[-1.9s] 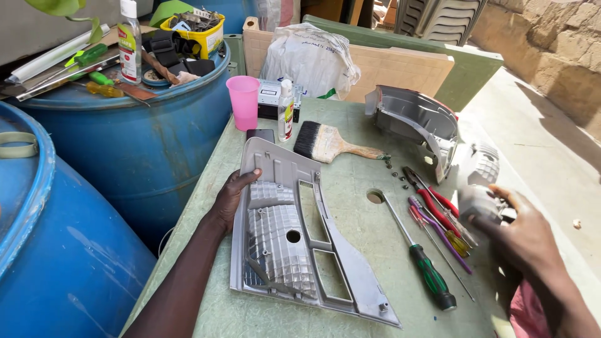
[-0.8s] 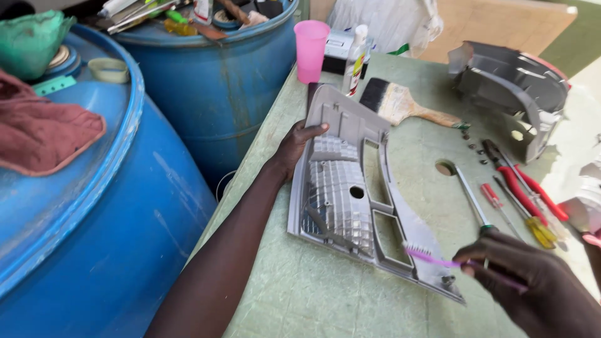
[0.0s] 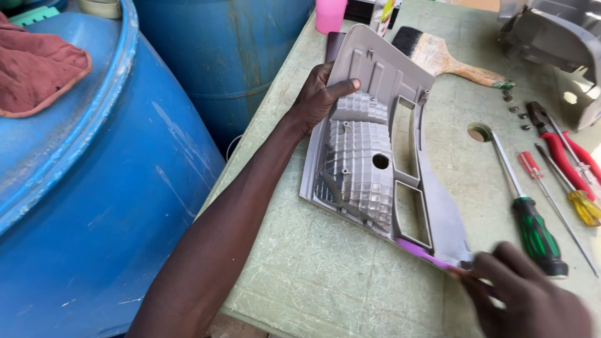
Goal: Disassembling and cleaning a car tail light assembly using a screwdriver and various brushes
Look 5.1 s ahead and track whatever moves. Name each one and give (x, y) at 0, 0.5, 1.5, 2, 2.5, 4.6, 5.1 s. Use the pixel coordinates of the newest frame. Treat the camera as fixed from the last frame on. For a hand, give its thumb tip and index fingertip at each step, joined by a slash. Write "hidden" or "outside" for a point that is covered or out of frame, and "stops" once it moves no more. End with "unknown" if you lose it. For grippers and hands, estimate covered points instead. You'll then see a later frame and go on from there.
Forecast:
grey tail light reflector housing: (377, 158) (384, 155) (388, 161) (395, 162) (393, 164) (409, 165) (404, 163)
purple toothbrush: (449, 268) (459, 279) (412, 253) (428, 259) (442, 263) (507, 308) (511, 304)
left hand: (360, 82)/(362, 80) (362, 80)/(362, 81) (368, 79)/(374, 69) (379, 80)/(383, 76) (375, 85)/(376, 86) (431, 243)/(436, 195) (428, 246)/(429, 196)
right hand: (455, 272)/(465, 273) (465, 286)/(480, 298) (411, 297)/(411, 260) unknown

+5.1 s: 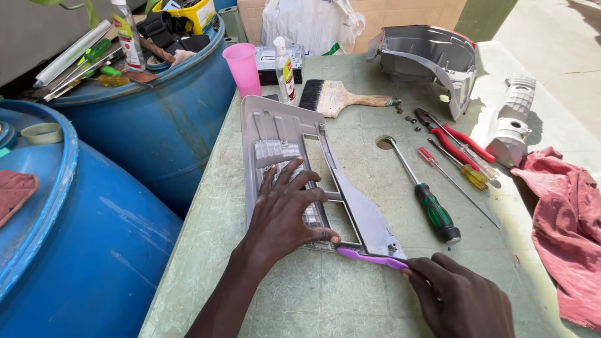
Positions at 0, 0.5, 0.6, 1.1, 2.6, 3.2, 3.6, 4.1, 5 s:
grey tail light reflector housing: (300, 183) (298, 183) (297, 182) (307, 181) (291, 155) (276, 153) (275, 153) (277, 152) (309, 169)
small silver reflector insert: (513, 122) (513, 122) (513, 122) (513, 122) (517, 79) (317, 151) (315, 154) (318, 154) (312, 178)
purple toothbrush: (387, 262) (451, 269) (420, 266) (554, 202) (465, 173) stops
left hand: (339, 241)/(329, 202) (338, 240)/(327, 205) (339, 239)/(327, 206) (338, 239)/(331, 201) (289, 159)/(301, 144) (290, 160)/(299, 138) (291, 163)/(300, 144) (294, 164)/(301, 145) (263, 146)/(253, 131)
right hand: (414, 274)/(411, 264) (462, 279)/(459, 274) (440, 273)/(439, 272) (578, 225)/(572, 224) (509, 130)/(518, 108) (322, 198)/(321, 173) (320, 210)/(318, 169) (324, 223)/(323, 175) (353, 182)/(358, 154)

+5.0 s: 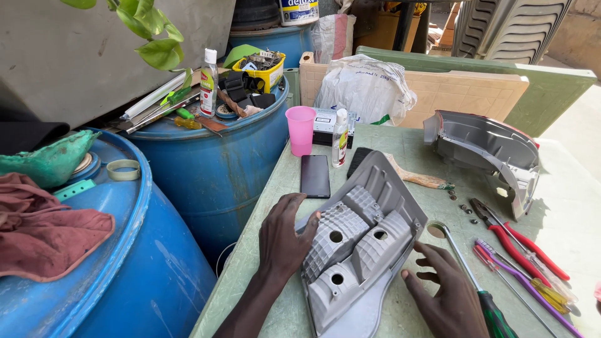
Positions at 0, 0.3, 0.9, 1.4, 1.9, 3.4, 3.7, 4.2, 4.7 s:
grey tail light reflector housing: (359, 246) (364, 252) (360, 247) (362, 239) (359, 237) (403, 221) (401, 220) (397, 215) (396, 212)
small silver reflector insert: (362, 258) (368, 260) (359, 253) (365, 250) (366, 243) (404, 231) (399, 230) (398, 225) (398, 222)
left hand: (316, 214)/(307, 196) (359, 254)/(347, 213) (354, 249)/(343, 207) (366, 277)/(366, 229) (364, 275)/(368, 235) (392, 306)/(383, 238) (383, 298)/(380, 240) (386, 292)/(378, 236) (393, 282)/(379, 223)
right hand: (403, 270)/(410, 239) (401, 260)/(421, 231) (385, 238)/(402, 209) (380, 238)/(404, 211) (379, 237)/(422, 203) (408, 232)/(466, 207) (424, 227)/(452, 208) (442, 239)/(438, 222) (440, 240)/(425, 217)

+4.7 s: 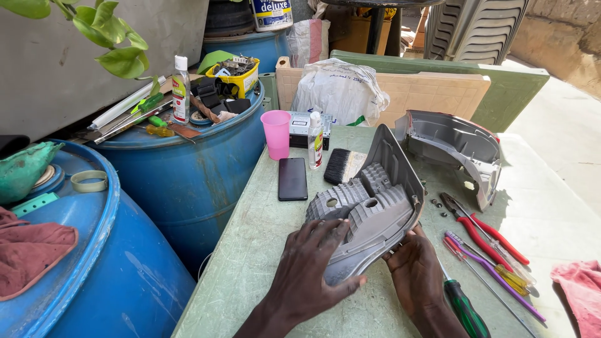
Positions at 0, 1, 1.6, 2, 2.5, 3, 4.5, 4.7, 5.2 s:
grey tail light reflector housing: (364, 208) (358, 218) (345, 225) (340, 220) (338, 206) (338, 214) (364, 214) stops
small silver reflector insert: (364, 218) (362, 226) (330, 235) (324, 227) (324, 209) (328, 215) (351, 211) stops
purple toothbrush: (495, 273) (495, 273) (481, 253) (480, 252) (461, 241) (430, 208) (447, 260) (451, 254) (449, 254)
left hand: (362, 276)/(348, 220) (369, 239)/(357, 222) (389, 265)/(379, 204) (389, 254)/(380, 200) (393, 249)/(384, 196) (388, 257)/(386, 195) (396, 249)/(411, 206) (401, 249)/(416, 209) (396, 249)/(415, 208)
right hand: (407, 233)/(393, 212) (397, 242)/(392, 232) (489, 252)/(485, 256) (487, 259)/(486, 260) (471, 253)/(464, 250) (405, 217)/(408, 242) (451, 282)/(454, 250) (452, 281)/(458, 250) (454, 288)/(453, 250)

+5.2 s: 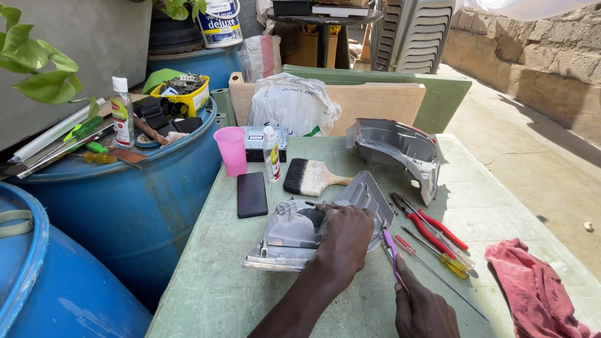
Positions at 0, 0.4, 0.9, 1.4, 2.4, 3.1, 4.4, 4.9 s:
grey tail light reflector housing: (319, 228) (318, 232) (317, 227) (309, 229) (307, 232) (297, 231) (302, 247) (305, 244)
small silver reflector insert: (306, 225) (306, 228) (304, 225) (297, 231) (296, 236) (286, 234) (288, 258) (289, 256)
purple toothbrush: (393, 253) (390, 245) (392, 249) (412, 257) (442, 234) (438, 239) (460, 256) (460, 256)
clear-handled screwdriver: (443, 238) (443, 238) (443, 238) (443, 238) hidden hidden (427, 324) (397, 314)
left hand: (348, 255)/(362, 213) (351, 252)/(362, 217) (350, 247)/(360, 217) (352, 260)/(360, 211) (348, 261)/(356, 209) (341, 261)/(350, 206) (336, 279)/(347, 226) (337, 277)/(349, 225)
right hand: (401, 285)/(398, 249) (396, 286)/(395, 250) (400, 281)/(391, 250) (420, 280)/(414, 250) (444, 255)/(440, 242) (423, 258)/(418, 253) outside/(427, 319) (399, 327)/(398, 297)

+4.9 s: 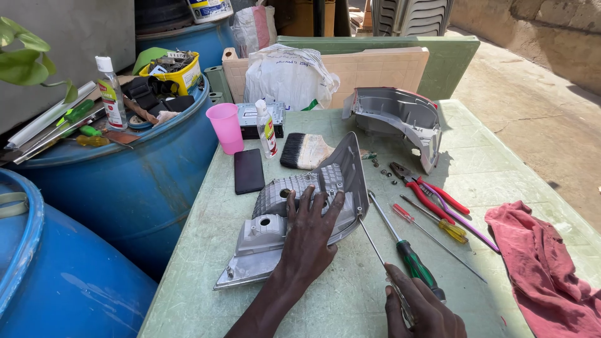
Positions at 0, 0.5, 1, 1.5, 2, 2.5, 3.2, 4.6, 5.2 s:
clear-handled screwdriver: (391, 277) (406, 269) (401, 272) (398, 264) (399, 257) (399, 249) (408, 261) (399, 316) (404, 274)
pink cloth rag: (541, 270) (541, 270) (541, 270) (541, 270) (541, 270) (541, 270) (541, 270) (449, 328) (369, 291)
left hand: (333, 245)/(342, 192) (333, 246)/(343, 194) (334, 245)/(342, 194) (334, 246)/(341, 194) (335, 246)/(342, 194) (334, 246)/(341, 194) (332, 247)/(341, 195) (336, 250)/(341, 196) (352, 243)/(350, 240)
right hand: (393, 289)/(391, 261) (408, 283)/(399, 257) (402, 284)/(395, 258) (399, 274)/(391, 252) (398, 265)/(388, 252) (378, 229)/(374, 232) (368, 233)/(360, 235) (375, 253)/(376, 265) (377, 230)/(359, 235)

